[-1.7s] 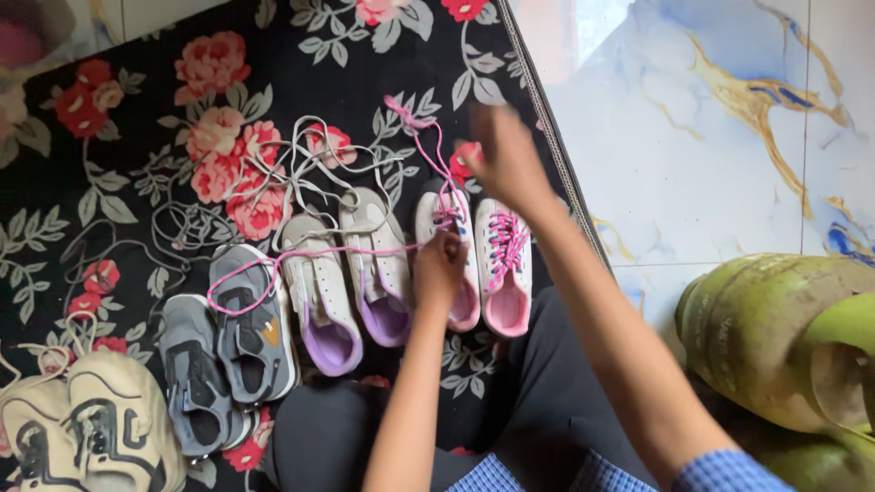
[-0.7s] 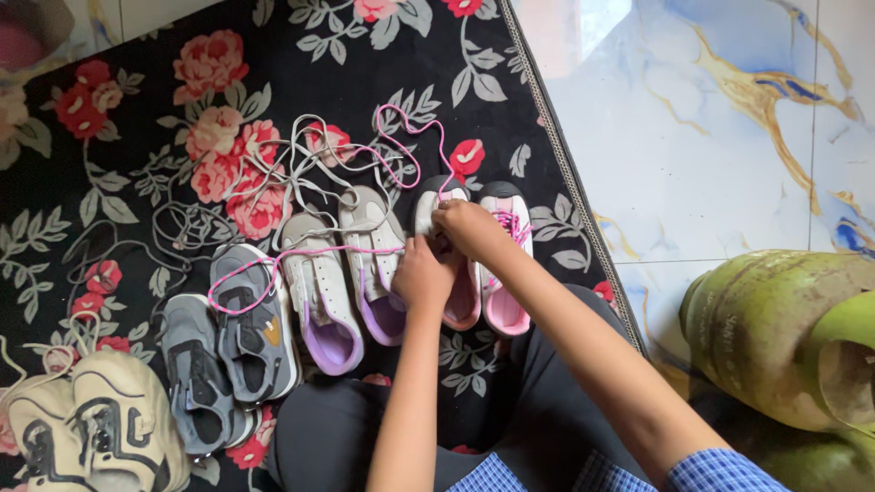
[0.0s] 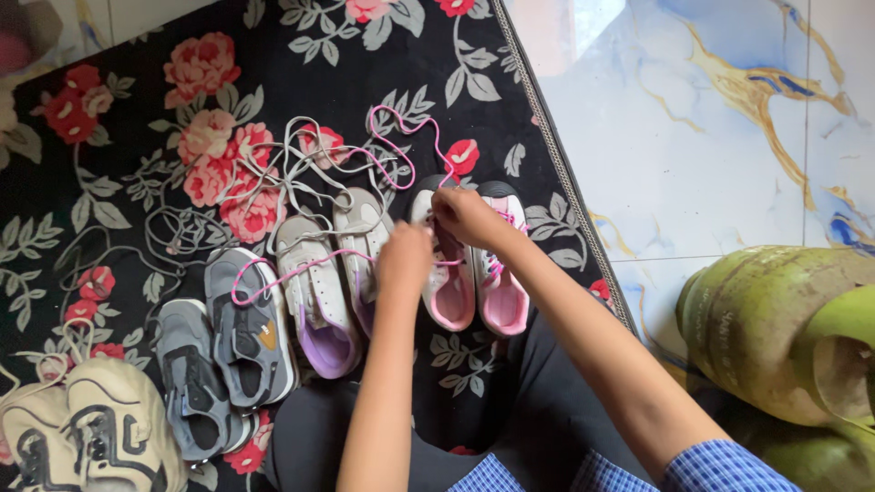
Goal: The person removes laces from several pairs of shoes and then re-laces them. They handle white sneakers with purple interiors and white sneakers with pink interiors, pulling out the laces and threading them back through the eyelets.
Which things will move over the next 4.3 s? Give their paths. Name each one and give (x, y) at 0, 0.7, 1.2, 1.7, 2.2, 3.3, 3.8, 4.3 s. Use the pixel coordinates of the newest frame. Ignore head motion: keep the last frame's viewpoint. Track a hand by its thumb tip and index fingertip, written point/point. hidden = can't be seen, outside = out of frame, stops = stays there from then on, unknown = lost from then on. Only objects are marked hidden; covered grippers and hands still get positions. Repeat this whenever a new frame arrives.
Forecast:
white sneaker with pink interior: (446, 262) (454, 268) (442, 255) (449, 249) (444, 245) (449, 232) (440, 240) (445, 245)
pink shoelace: (446, 178) (440, 179) (440, 190) (443, 138) (442, 185) (457, 168) (447, 166) (452, 151)
left hand: (431, 228)/(422, 238) (440, 204)/(423, 199) (413, 210)/(411, 188) (437, 161)/(439, 160) (430, 171)/(419, 183) (432, 189)/(426, 198) (408, 200)/(421, 205) (441, 161)/(427, 138)
right hand: (443, 218)/(442, 209) (438, 225)/(450, 196) (430, 206)/(435, 206) (446, 192)/(436, 157) (486, 162)/(473, 125) (480, 176)/(494, 156) (431, 217)/(439, 207) (433, 221)/(439, 210)

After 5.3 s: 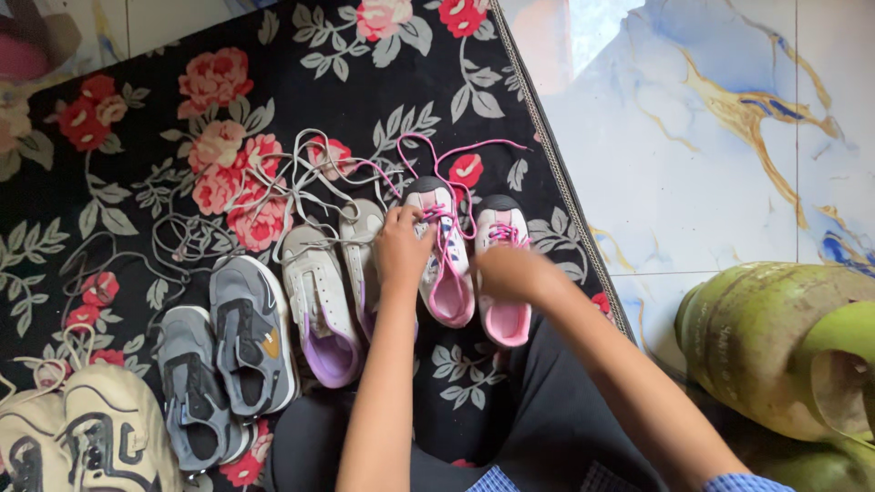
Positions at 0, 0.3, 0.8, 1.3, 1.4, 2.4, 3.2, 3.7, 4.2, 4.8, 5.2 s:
white sneaker with pink interior: (442, 253) (443, 262) (442, 262) (446, 268) (444, 266) (445, 269) (450, 248) (443, 248) (443, 248) (465, 257) (460, 259)
pink shoelace: (444, 202) (438, 173) (433, 175) (438, 174) (433, 172) (423, 211) (427, 200) (419, 204) (420, 206) (415, 210) (429, 205)
left hand: (435, 233)/(419, 216) (432, 231)/(410, 205) (428, 244)/(411, 213) (421, 240)/(371, 206) (423, 240)/(376, 205) (435, 248)/(386, 212) (416, 227)/(414, 211) (386, 198)/(394, 195) (287, 236)/(257, 225) (454, 222)/(449, 201) (457, 230)/(443, 201)
right hand: (486, 297)/(468, 283) (429, 223)/(429, 219) (448, 181)/(454, 179) (403, 229)/(396, 225) (404, 219)/(405, 219) (439, 136)/(436, 130) (374, 256)/(378, 249) (460, 286)/(458, 259) (476, 223)/(474, 216) (456, 216)/(457, 226) (463, 227)/(460, 216)

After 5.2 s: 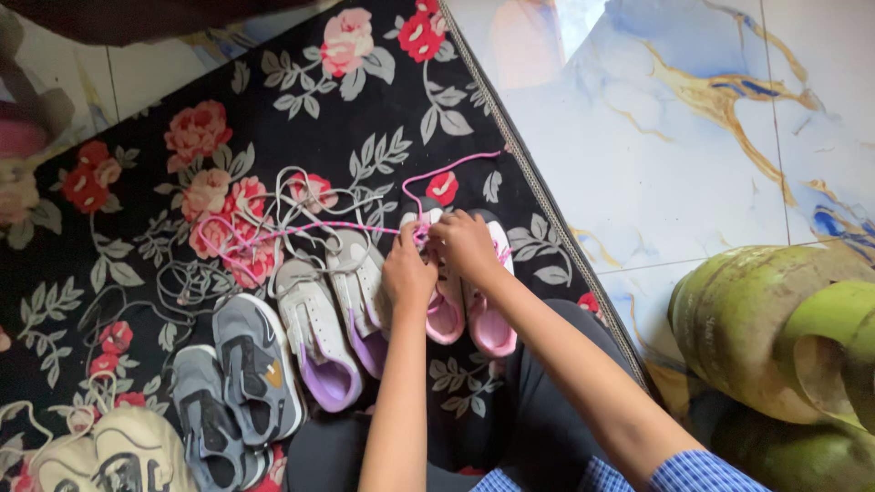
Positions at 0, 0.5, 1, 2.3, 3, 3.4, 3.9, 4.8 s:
pink shoelace: (403, 230) (405, 228) (408, 230) (431, 223) (406, 249) (401, 238) (393, 214) (394, 223)
left hand: (434, 251)/(417, 225) (440, 254)/(407, 215) (439, 259)/(400, 219) (434, 260)/(408, 228) (438, 280)/(434, 255) (432, 283)/(435, 251) (436, 248)/(382, 213) (441, 294)/(410, 282)
right hand: (439, 248)/(436, 238) (448, 243)/(447, 222) (444, 249)/(453, 230) (556, 124)/(547, 124) (429, 239)/(432, 228) (396, 194)/(397, 200) outside (418, 221)/(424, 215)

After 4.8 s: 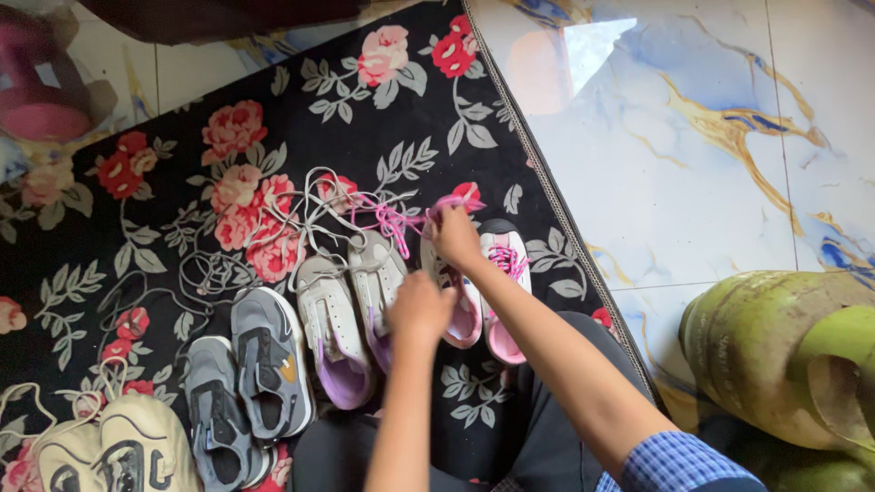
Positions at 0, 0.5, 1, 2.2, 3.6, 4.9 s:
white sneaker with pink interior: (455, 279) (450, 261) (446, 266) (440, 262) (449, 264) (449, 264)
pink shoelace: (410, 219) (413, 193) (396, 168) (428, 156) stops
left hand: (454, 288)/(423, 276) (472, 279)/(451, 248) (467, 280)/(445, 250) (463, 275)/(438, 249) (474, 280)/(481, 281) (501, 279)/(493, 274)
right hand: (433, 219)/(439, 214) (451, 119)/(448, 122) (461, 68)/outside (454, 224)/(447, 196) (497, 308)/(503, 278) (534, 273)/(537, 265)

